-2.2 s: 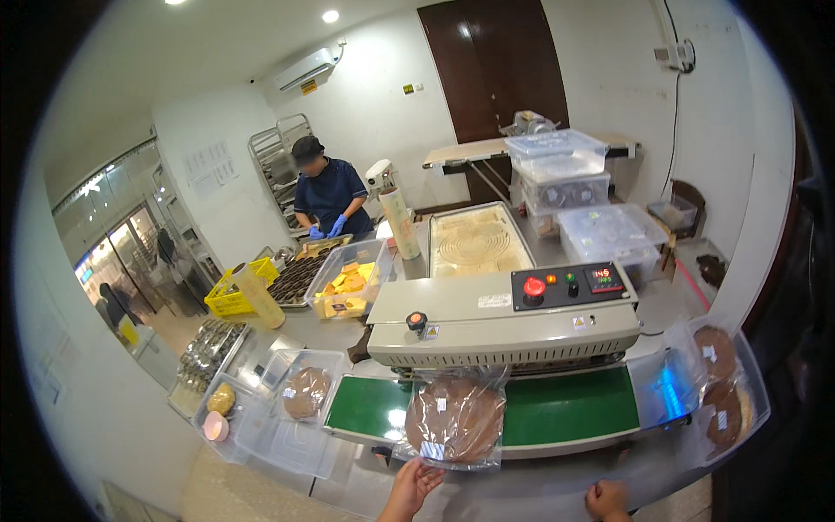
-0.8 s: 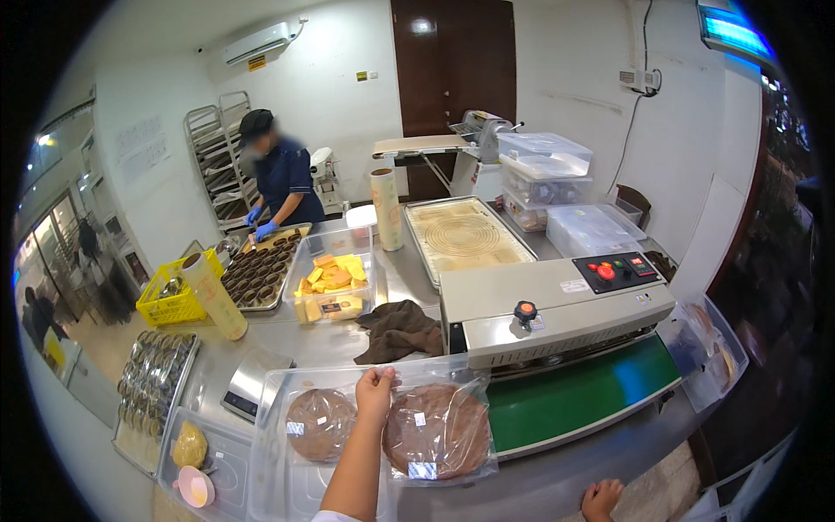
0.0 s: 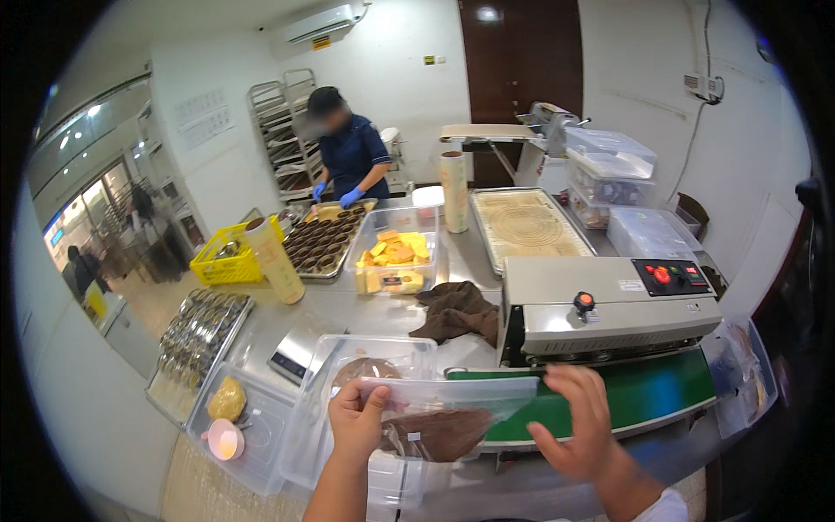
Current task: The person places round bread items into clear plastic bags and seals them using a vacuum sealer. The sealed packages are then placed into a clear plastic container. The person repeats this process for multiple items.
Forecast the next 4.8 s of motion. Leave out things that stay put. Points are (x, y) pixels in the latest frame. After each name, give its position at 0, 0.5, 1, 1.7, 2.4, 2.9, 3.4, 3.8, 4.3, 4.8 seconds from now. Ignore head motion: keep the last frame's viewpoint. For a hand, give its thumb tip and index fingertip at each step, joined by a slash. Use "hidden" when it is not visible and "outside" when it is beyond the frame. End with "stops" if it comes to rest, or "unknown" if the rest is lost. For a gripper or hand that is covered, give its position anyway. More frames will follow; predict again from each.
round brown cake in clear plastic bag: (437, 424) (351, 376) (361, 387) (402, 392) stops
round brown cake in clear plastic bag: (749, 389) (749, 389) (749, 389) (749, 389) (748, 389) (763, 374) (734, 435) (738, 427) (747, 430) (757, 416)
left hand: (383, 385)/(384, 385) (338, 321)/(322, 310) (354, 396)/(330, 404) (394, 383)/(382, 366) (533, 430)/(518, 422) (725, 422)/(728, 402) (706, 443)/(708, 437) (712, 436)/(710, 434) (734, 440)/(724, 442) (734, 433)/(722, 434)
right hand: (532, 430)/(546, 393) (389, 363)/(393, 366) (401, 406)/(400, 391) (644, 449)/(646, 441) (747, 395)/(745, 398) (771, 403)/(773, 388) (740, 426)/(741, 421) (742, 422)/(745, 409) (748, 443)/(753, 436) (761, 447)/(762, 441)

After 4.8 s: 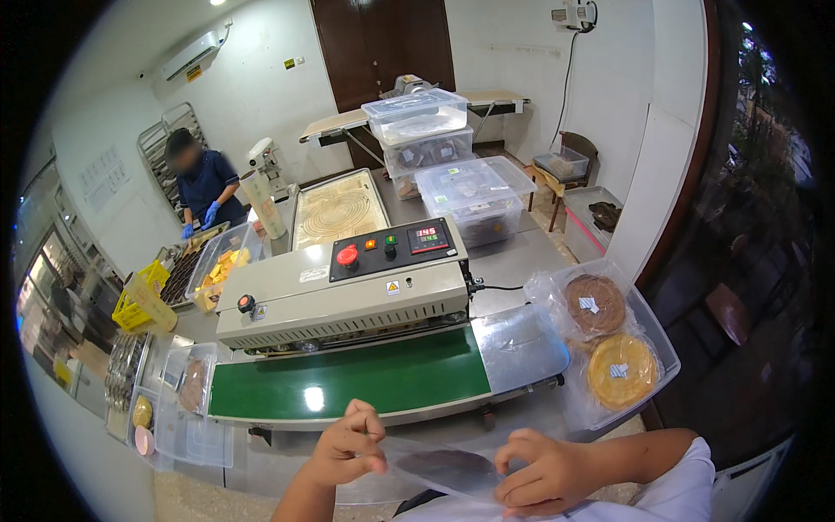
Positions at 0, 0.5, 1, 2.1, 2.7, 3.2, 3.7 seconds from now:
round brown cake in clear plastic bag: (446, 467) (441, 444) (424, 450) (452, 430) (454, 432) (450, 405) (457, 399)
left hand: (387, 476)/(377, 467) (414, 427)/(403, 422) (417, 437)/(402, 432) (381, 431)/(376, 422) (388, 442)/(379, 433) (367, 374)/(359, 365) (397, 401)/(396, 395)
right hand: (511, 513)/(518, 502) (500, 478)/(497, 453) (480, 477)/(475, 470) (540, 393)/(537, 393) (558, 395)/(564, 389) (538, 355)/(540, 341) (516, 389)/(513, 381)

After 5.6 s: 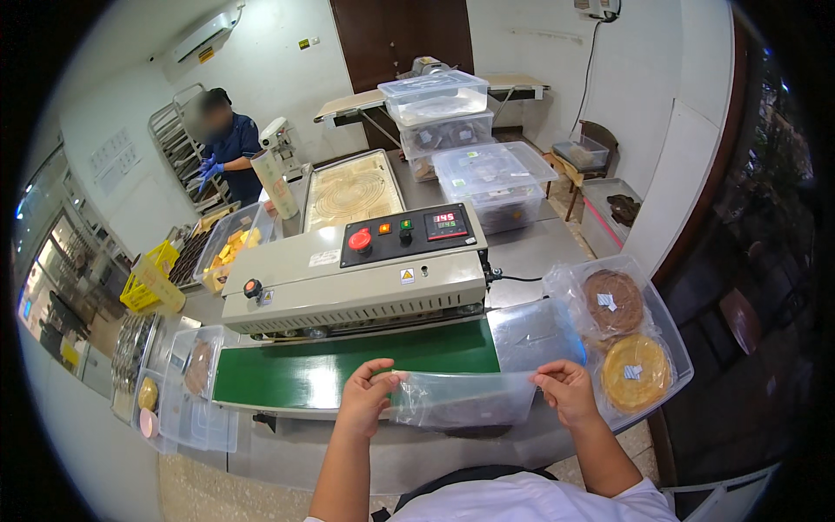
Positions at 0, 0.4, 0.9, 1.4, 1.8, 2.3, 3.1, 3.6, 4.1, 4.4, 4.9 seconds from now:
left hand: (395, 376)/(390, 369) (400, 382)/(388, 365) (415, 389)/(410, 386) (413, 385)/(412, 377) (407, 380)/(408, 376) (411, 387)/(411, 375) (412, 389)/(412, 378) (415, 395)/(413, 379) (411, 386)/(410, 375) (419, 388)/(416, 369) (417, 371)/(419, 364)
right hand: (538, 377)/(539, 372) (531, 382)/(537, 362) (525, 388)/(523, 382) (526, 385)/(523, 379) (532, 378)/(530, 372) (525, 386)/(523, 378) (531, 379)/(530, 377) (532, 380)/(530, 382) (539, 382)/(532, 383) (531, 381)/(530, 371) (527, 381)/(525, 374)

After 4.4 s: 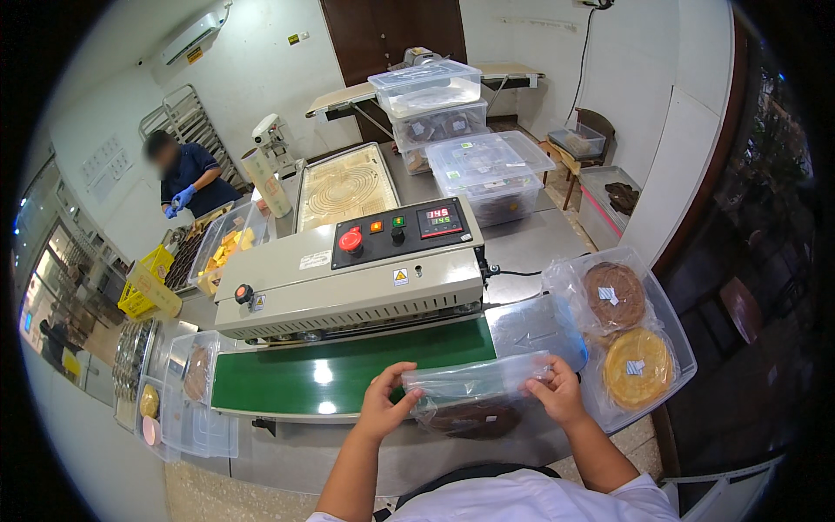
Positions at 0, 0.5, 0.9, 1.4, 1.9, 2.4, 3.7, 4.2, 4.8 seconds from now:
round brown cake in clear plastic bag: (474, 407) (473, 406) (473, 407) (472, 411) (471, 410) (478, 404) (485, 373) (451, 375) (416, 374)
left hand: (417, 391)/(413, 372) (414, 374)/(416, 366) (419, 397)/(418, 381) (406, 388)/(411, 386) (412, 393)/(412, 385) (417, 379)/(418, 379) (404, 327)/(406, 328) (460, 419)/(470, 398) (400, 451)/(400, 441)
right hand: (531, 381)/(530, 370) (528, 381)/(525, 373) (528, 382)/(525, 378) (533, 386)/(532, 383) (531, 392)/(533, 378) (543, 371)/(559, 343) (515, 292)/(524, 287) (553, 326)/(554, 318) (481, 424)/(480, 415)

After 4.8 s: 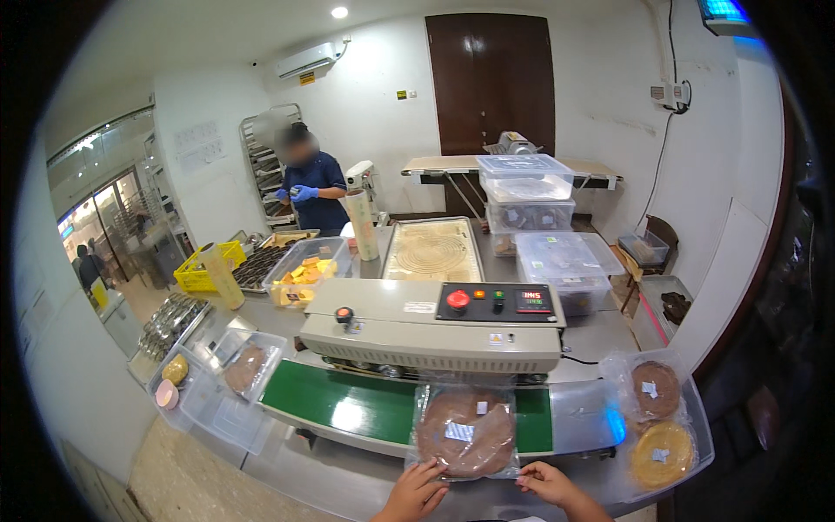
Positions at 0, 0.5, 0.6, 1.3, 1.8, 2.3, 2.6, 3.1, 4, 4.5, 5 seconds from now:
round brown cake in clear plastic bag: (466, 431) (450, 427) (450, 427) (450, 427) (366, 421) (349, 417) (338, 414) (289, 400) (255, 374) (251, 369) (241, 363)
left hand: (442, 489)/(446, 480) (333, 504)/(337, 501) (331, 504)/(335, 500) (350, 490)/(356, 484) (315, 445)/(324, 445) (289, 438)/(302, 449) (287, 428)/(299, 431) (256, 402)/(260, 394) (266, 361)/(250, 353) (280, 366)/(261, 352) (259, 409)/(249, 401)
right hand: (518, 482)/(518, 476) (442, 510)/(455, 504) (441, 508)/(450, 504) (439, 511)/(446, 509) (437, 511)/(449, 510) (382, 454)/(381, 459) (348, 453)/(352, 458) (363, 501)/(379, 486) (359, 506)/(380, 490) (360, 503)/(375, 491) (651, 439)/(666, 428)

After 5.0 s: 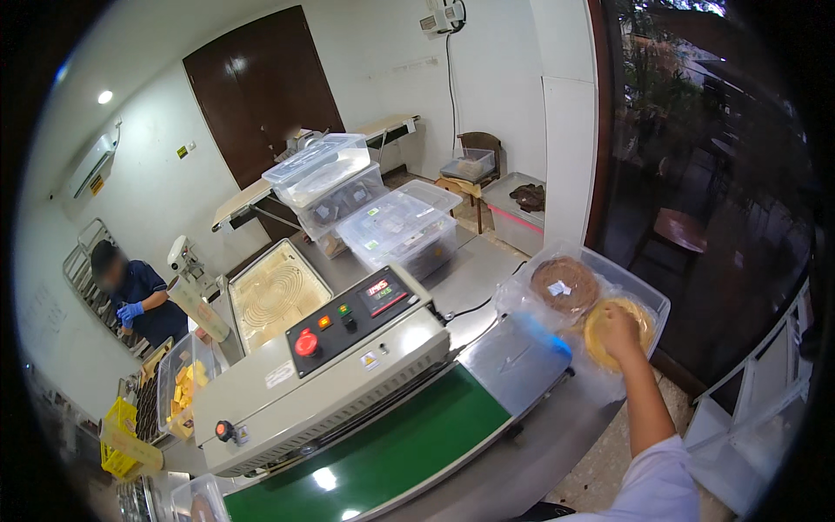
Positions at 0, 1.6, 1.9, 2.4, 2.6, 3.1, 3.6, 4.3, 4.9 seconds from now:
round brown cake in clear plastic bag: (564, 286) outside outside (475, 492) (468, 473) (466, 458) stops
left hand: outside outside outside outside/(396, 519) (387, 496)/(380, 495) (389, 482)/(363, 468) (434, 489)/(426, 487) (383, 469)/(403, 467) (394, 460)/(380, 455)
right hand: (595, 329)/(602, 311) outside outside/(556, 511) (554, 438)/(548, 436) (534, 401)/(531, 403) (519, 430)/(521, 411) (524, 417)/(524, 414) (518, 390)/(510, 394) (516, 393)/(515, 378)

